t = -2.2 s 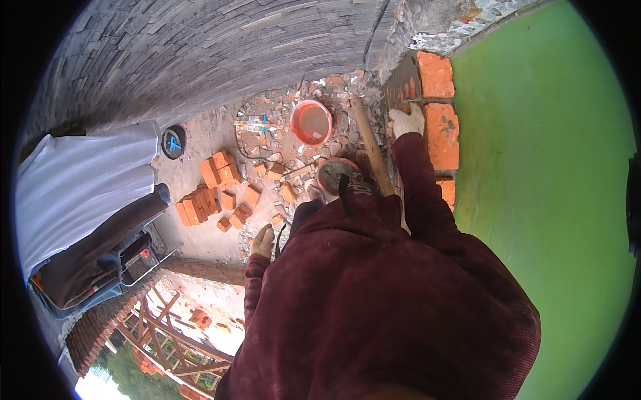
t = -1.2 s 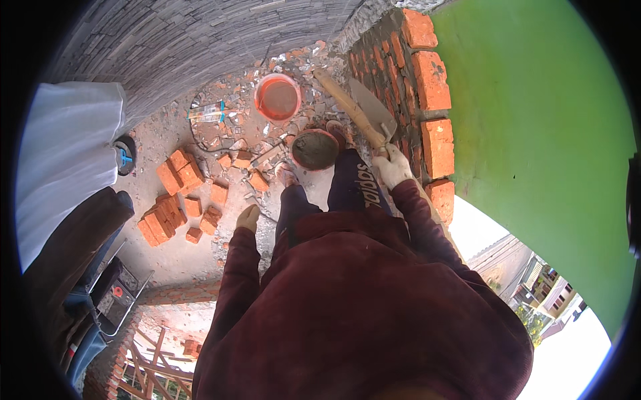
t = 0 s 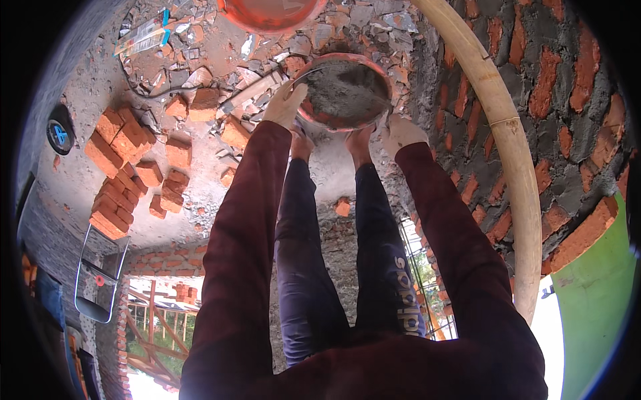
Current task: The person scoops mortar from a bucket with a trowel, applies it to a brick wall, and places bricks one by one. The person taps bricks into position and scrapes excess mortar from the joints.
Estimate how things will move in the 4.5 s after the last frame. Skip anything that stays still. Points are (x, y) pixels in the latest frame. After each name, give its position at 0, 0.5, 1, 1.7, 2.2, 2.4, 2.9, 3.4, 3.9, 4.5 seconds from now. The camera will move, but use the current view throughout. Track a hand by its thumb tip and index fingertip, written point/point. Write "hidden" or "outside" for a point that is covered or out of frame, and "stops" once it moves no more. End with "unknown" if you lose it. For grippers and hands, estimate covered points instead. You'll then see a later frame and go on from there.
steel trowel with wooden handle: (369, 96) (364, 106) (361, 106) (353, 121) (457, 178) (511, 125) (565, 85) (599, 152) (610, 124) (609, 102)
orange bucket of mortar: (343, 92) (356, 92) (360, 91) (356, 91) (341, 92) stops
left hand: (305, 87)/(302, 81) (319, 82)/(316, 85) (321, 72)/(318, 82) (301, 74)/(302, 90) (235, 133)/(248, 128) (180, 174)/(200, 159) (167, 274)/(187, 236) (194, 309)/(198, 255) (249, 291)/(251, 260) (244, 298)/(249, 272)
right hand: (384, 129)/(394, 123) (383, 135)/(388, 131) (395, 127)/(389, 112) (362, 136)/(366, 124) (439, 216)/(452, 191) (486, 174)/(494, 153) (531, 114)/(530, 112) (558, 197)/(564, 184) (579, 154)/(577, 145) (587, 118)/(581, 123)

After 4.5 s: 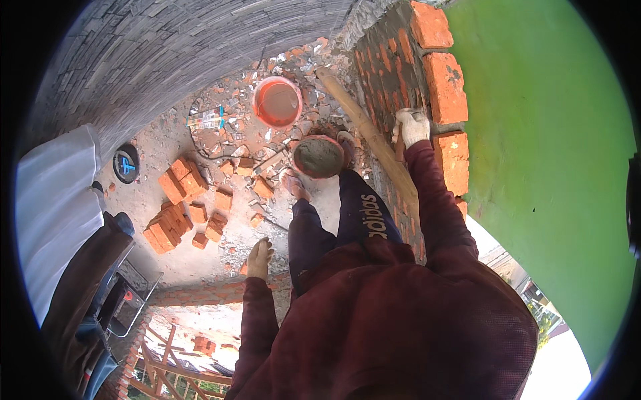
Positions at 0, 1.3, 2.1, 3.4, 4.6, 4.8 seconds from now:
steel trowel with wooden handle: (412, 92) (343, 217) (333, 163) (324, 180) (455, 33) (447, 23)
left hand: (263, 242)/(267, 239) (286, 175)/(280, 172) (304, 149)/(307, 156) (271, 160)/(275, 167) (248, 233)/(255, 230) (241, 233)/(246, 227)
right hand: (399, 111)/(398, 115) (343, 241)/(349, 242) (343, 179)/(345, 175) (333, 209)/(335, 207) (457, 77)/(467, 70) (454, 59)/(458, 52)

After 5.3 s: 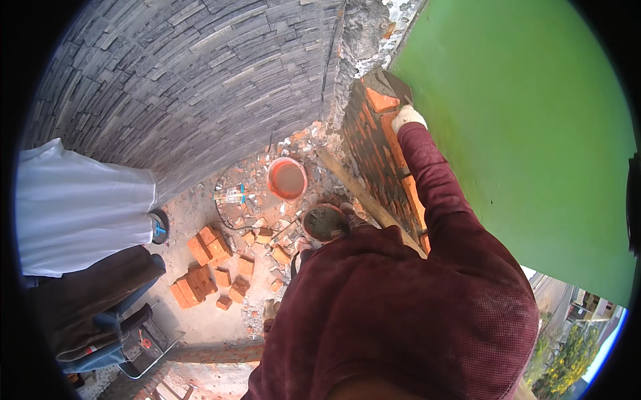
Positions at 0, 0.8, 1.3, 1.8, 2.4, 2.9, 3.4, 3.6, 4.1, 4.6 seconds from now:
steel trowel with wooden handle: (398, 90) (391, 88) (403, 86) (409, 95) (348, 267) (356, 267) (296, 227) (268, 237) (265, 250) (387, 147)
orange bucket of mortar: (325, 223) (325, 223) (325, 223) (325, 223) (325, 223) (325, 221) (266, 242) (243, 249) (254, 241) (257, 233)
left hand: (266, 295)/(271, 293) (264, 299)/(269, 298) (268, 297)/(272, 296) (263, 277)/(267, 276) (309, 231)/(296, 231) (319, 216)/(322, 222) (242, 229)/(243, 240) (206, 226)/(213, 231) (210, 236)/(217, 238) (208, 245)/(222, 240)
right hand: (400, 117)/(406, 114) (398, 116)/(403, 111) (401, 118)/(409, 112) (411, 121)/(418, 116) (348, 294)/(356, 290) (360, 288)/(367, 285) (319, 245)/(320, 239) (293, 256)/(290, 249) (297, 278)/(298, 272) (396, 192)/(401, 188)

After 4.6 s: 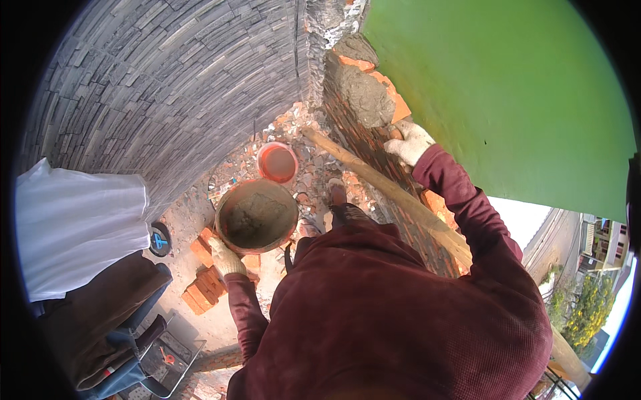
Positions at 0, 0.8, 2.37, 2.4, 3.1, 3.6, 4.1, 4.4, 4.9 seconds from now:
steel trowel with wooden handle: (373, 104) (390, 66) (312, 160) (313, 161) (277, 187) (390, 121) (416, 111) (416, 95) (413, 102)
orange bucket of mortar: (256, 215) (225, 261) (270, 173) (274, 169) (272, 167) (261, 192) (229, 231) (230, 224) (241, 203)
left hand: (209, 237)/(223, 231) (191, 290)/(198, 285) (216, 157)/(223, 168) (221, 155)/(227, 165) (217, 181)/(226, 182) (207, 209)/(218, 204) (191, 252)/(197, 248) (189, 244)/(198, 238) (197, 224)/(198, 217)
right hand: (389, 146)/(393, 143) (387, 101)/(396, 97) (338, 186)/(335, 176) (339, 188)/(336, 177) (311, 217)/(310, 213) (408, 170)/(405, 163) (416, 147)/(424, 136) (414, 133)/(421, 127) (412, 132)/(421, 127)

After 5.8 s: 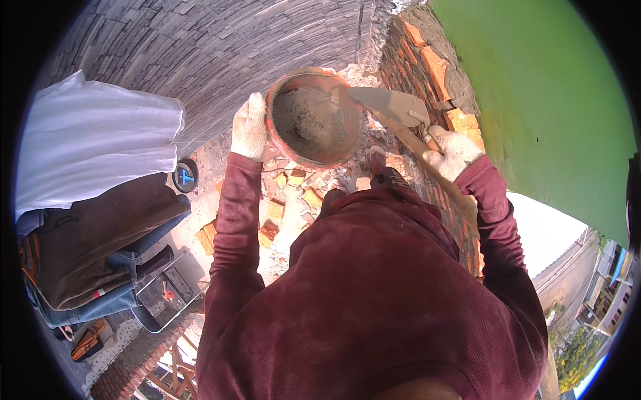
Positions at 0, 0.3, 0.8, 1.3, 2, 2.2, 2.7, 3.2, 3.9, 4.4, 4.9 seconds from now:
steel trowel with wooden handle: (399, 108) (342, 102) (350, 110) (347, 114) (439, 38) (441, 25) (444, 46) (444, 56) (440, 62) (427, 26) (441, 40)
orange bucket of mortar: (314, 117) (322, 105) (338, 98) (344, 92) (324, 109) (300, 134) (273, 174) stops
left hand: (254, 94)/(269, 105) (264, 67)/(271, 82) (290, 50)/(290, 61) (277, 76)/(290, 81) (268, 119)/(280, 116) (250, 147)/(260, 146) (231, 194)/(239, 193) stops
right hand: (428, 154)/(433, 139) (376, 141)/(371, 124) (377, 149)/(377, 136) (376, 156)/(377, 153) (446, 72)/(448, 69) (448, 54)/(452, 49) (457, 53)/(457, 61) (453, 71)/(454, 79) (449, 73)/(451, 82) (437, 40)/(445, 43) (456, 47)/(458, 55)

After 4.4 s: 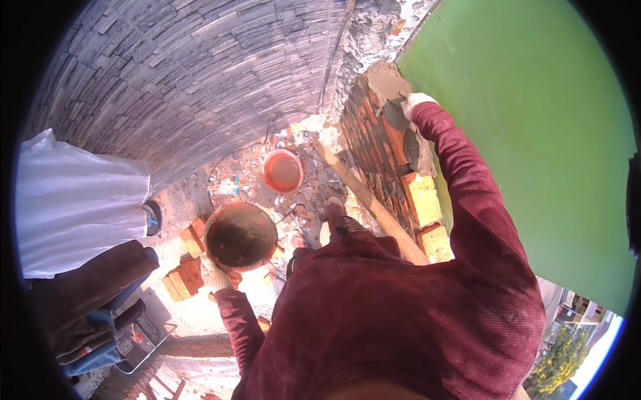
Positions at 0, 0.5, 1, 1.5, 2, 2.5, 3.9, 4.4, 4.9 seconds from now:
steel trowel with wooden handle: (392, 86) (404, 101) (403, 118) (364, 84) (400, 121) (402, 109) (415, 133) (305, 167) (269, 176)
orange bucket of mortar: (240, 237) (240, 233) (238, 241) (260, 253) (259, 248) (256, 235) (272, 210) (277, 194) (260, 206)
left hand: (201, 257)/(208, 252) (201, 255)/(208, 251) (201, 261)/(206, 255) (227, 273)/(231, 270) (228, 261)/(232, 259) (225, 251)/(233, 250) (222, 210)/(233, 210) (216, 161)/(228, 169) (204, 164)/(212, 168)
right hand: (400, 102)/(407, 103) (418, 108)/(419, 116) (416, 145)/(422, 143) (390, 80)/(388, 74) (408, 117)/(411, 111) (401, 97)/(409, 90) (422, 142)/(424, 154) (341, 204)/(343, 189) (299, 222)/(302, 204)

